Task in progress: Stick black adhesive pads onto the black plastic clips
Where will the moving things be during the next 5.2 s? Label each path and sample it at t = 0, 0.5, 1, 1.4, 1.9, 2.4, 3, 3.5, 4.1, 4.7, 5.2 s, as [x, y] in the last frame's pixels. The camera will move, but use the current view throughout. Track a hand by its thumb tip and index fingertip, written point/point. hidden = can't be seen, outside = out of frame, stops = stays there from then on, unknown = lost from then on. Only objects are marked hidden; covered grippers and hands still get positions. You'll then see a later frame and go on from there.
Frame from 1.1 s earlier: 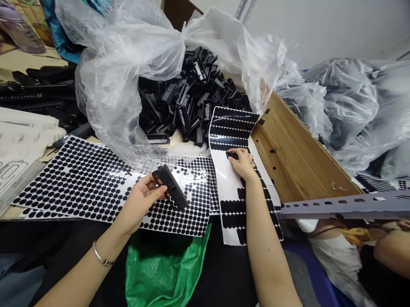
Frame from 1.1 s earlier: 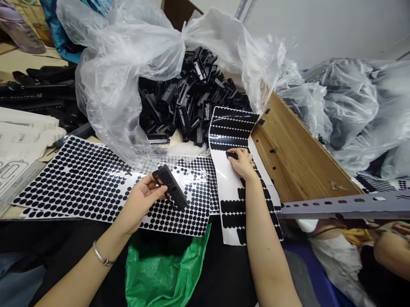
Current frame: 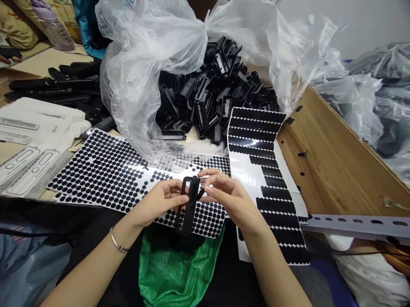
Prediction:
left hand: [192, 197]/[191, 195] [192, 198]/[191, 196] [192, 199]/[190, 197] [192, 196]/[191, 196] [191, 197]/[189, 195] [192, 201]/[191, 196] [193, 202]/[191, 197] [192, 203]/[193, 197] [192, 202]/[191, 199] [194, 198]/[198, 183] [193, 195]/[197, 183]
right hand: [205, 186]/[206, 191] [202, 187]/[203, 192] [201, 186]/[201, 190] [201, 185]/[200, 189] [200, 186]/[201, 190] [200, 185]/[199, 188] [199, 185]/[199, 187] [198, 185]/[198, 187] [195, 186]/[201, 184] [193, 185]/[188, 175] [191, 183]/[187, 177]

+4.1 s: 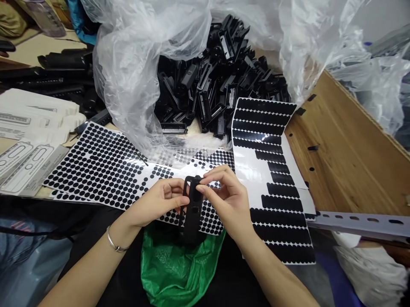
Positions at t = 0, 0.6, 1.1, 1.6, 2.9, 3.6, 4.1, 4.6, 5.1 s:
black plastic clip: [192, 207] [190, 207] [187, 206] [184, 206] [202, 175] [180, 167] [189, 175] [185, 174] [184, 173]
left hand: [194, 200]/[193, 197] [196, 197]/[201, 179] [195, 193]/[199, 180] [199, 190]/[201, 178] [205, 198]/[202, 164] [188, 172]/[184, 168] [199, 187]/[194, 179] [197, 186]/[192, 177] [198, 186]/[191, 180]
right hand: [198, 184]/[204, 181] [195, 183]/[189, 172] [193, 180]/[188, 174] [195, 175]/[185, 172] [220, 188]/[220, 178] [206, 171]/[203, 173] [205, 176]/[207, 180] [196, 176]/[197, 182] [191, 176]/[193, 181]

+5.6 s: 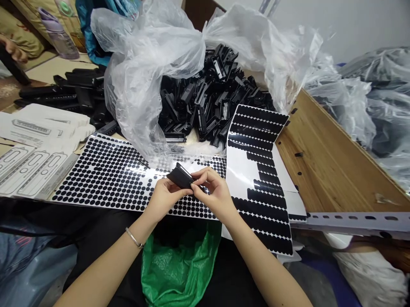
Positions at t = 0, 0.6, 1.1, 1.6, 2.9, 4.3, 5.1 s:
black plastic clip: [186, 179] [192, 183] [189, 181] [189, 181] [177, 181] stops
oblong black adhesive pad: hidden hidden [264, 186] [263, 186] [202, 186] [198, 184] [198, 184]
left hand: [197, 190]/[191, 184] [200, 192]/[197, 185] [197, 188]/[195, 183] [197, 187]/[195, 180] [191, 185]/[183, 181] [190, 184]/[178, 180] [191, 185]/[180, 182]
right hand: [191, 183]/[200, 187] [211, 176]/[205, 170] [255, 188]/[251, 180] [260, 177]/[262, 181] [206, 177]/[201, 179] [202, 176]/[200, 186] [202, 178]/[201, 185]

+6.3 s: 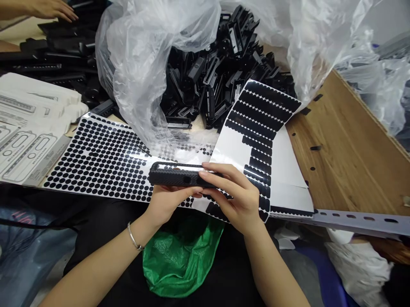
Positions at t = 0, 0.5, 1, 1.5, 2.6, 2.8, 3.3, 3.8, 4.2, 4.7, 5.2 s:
black plastic clip: [183, 176] [191, 179] [176, 169] [175, 162] [170, 158] [175, 160] [175, 157] [179, 166] [188, 173] [193, 176] [199, 196]
sheet of oblong black pads: [245, 153] [245, 153] [245, 153] [245, 153] [245, 153] [244, 156] [252, 161] [272, 166] [271, 168] [274, 166] [269, 158]
oblong black adhesive pad: hidden hidden hidden hidden hidden hidden hidden [287, 182] [287, 182] [297, 180] [217, 189]
left hand: [202, 186]/[197, 180] [206, 189]/[199, 181] [180, 160]/[181, 163] [171, 156]/[183, 153] [175, 159]/[175, 151] [168, 158]/[169, 161] [171, 157]/[172, 159] [178, 161]/[178, 165] [186, 168]/[187, 173] [198, 181]/[194, 173] [199, 194]/[204, 185]
right hand: [205, 186]/[198, 172] [213, 188]/[201, 189] [211, 181]/[205, 188] [189, 140]/[183, 140] [184, 159]/[182, 158] [189, 175]/[187, 149] [226, 186]/[220, 171] [276, 182]/[272, 171] [279, 181]/[272, 174] [295, 173]/[295, 180] [223, 198]/[225, 204]

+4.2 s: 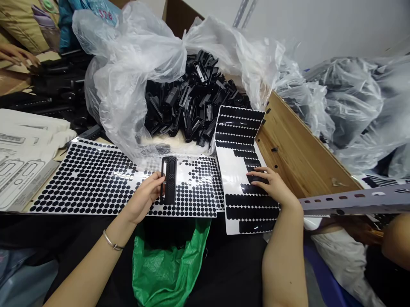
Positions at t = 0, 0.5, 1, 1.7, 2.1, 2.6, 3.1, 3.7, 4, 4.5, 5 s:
black plastic clip: [168, 180] [172, 182] [178, 197] [174, 196] [174, 195] [173, 196] [174, 195] [170, 196] [170, 195] [175, 192] [174, 187]
sheet of oblong black pads: [243, 170] [242, 168] [227, 160] stops
oblong black adhesive pad: [256, 180] [259, 176] [190, 189] [184, 189] [183, 189] [184, 190] [183, 191] hidden hidden hidden hidden
left hand: [166, 175]/[168, 180] [176, 185]/[174, 179] [178, 197]/[184, 189] [176, 194]/[182, 188] [174, 194]/[181, 188] [174, 195]/[181, 189] [173, 195]/[180, 188] [172, 192]/[178, 184] [171, 192]/[177, 182] [172, 196]/[178, 185] [178, 190]/[175, 185]
right hand: [250, 180]/[245, 175] [257, 171]/[258, 176] [195, 195]/[198, 201] [188, 193]/[193, 197] [188, 192]/[191, 196] [188, 193]/[191, 198] [188, 193]/[190, 197] [180, 199]/[182, 178] [183, 194]/[178, 177] [185, 187]/[179, 178] [180, 187]/[173, 177]

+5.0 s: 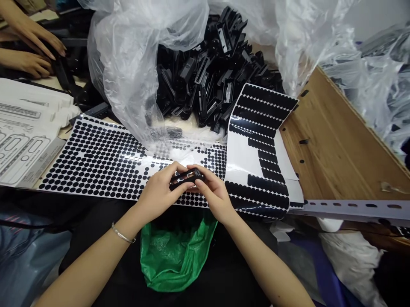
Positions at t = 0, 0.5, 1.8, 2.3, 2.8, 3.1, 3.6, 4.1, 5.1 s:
black plastic clip: [187, 177] [185, 174] [186, 170] [185, 171] [184, 171] [183, 171] [187, 177] [190, 190] [182, 165]
left hand: [191, 181]/[188, 174] [188, 174]/[186, 162] [195, 181]/[187, 165] [195, 182]/[186, 165] [194, 181]/[185, 167] [195, 182]/[184, 168] [195, 189]/[188, 172] [195, 201]/[189, 184] [188, 174]/[180, 166]
right hand: [195, 179]/[187, 166] [208, 160]/[198, 153] [196, 172]/[196, 178] [194, 171]/[192, 175] [192, 170]/[191, 175] [190, 171]/[190, 175] [188, 179]/[191, 166] [199, 165]/[198, 148] [192, 173]/[191, 174]

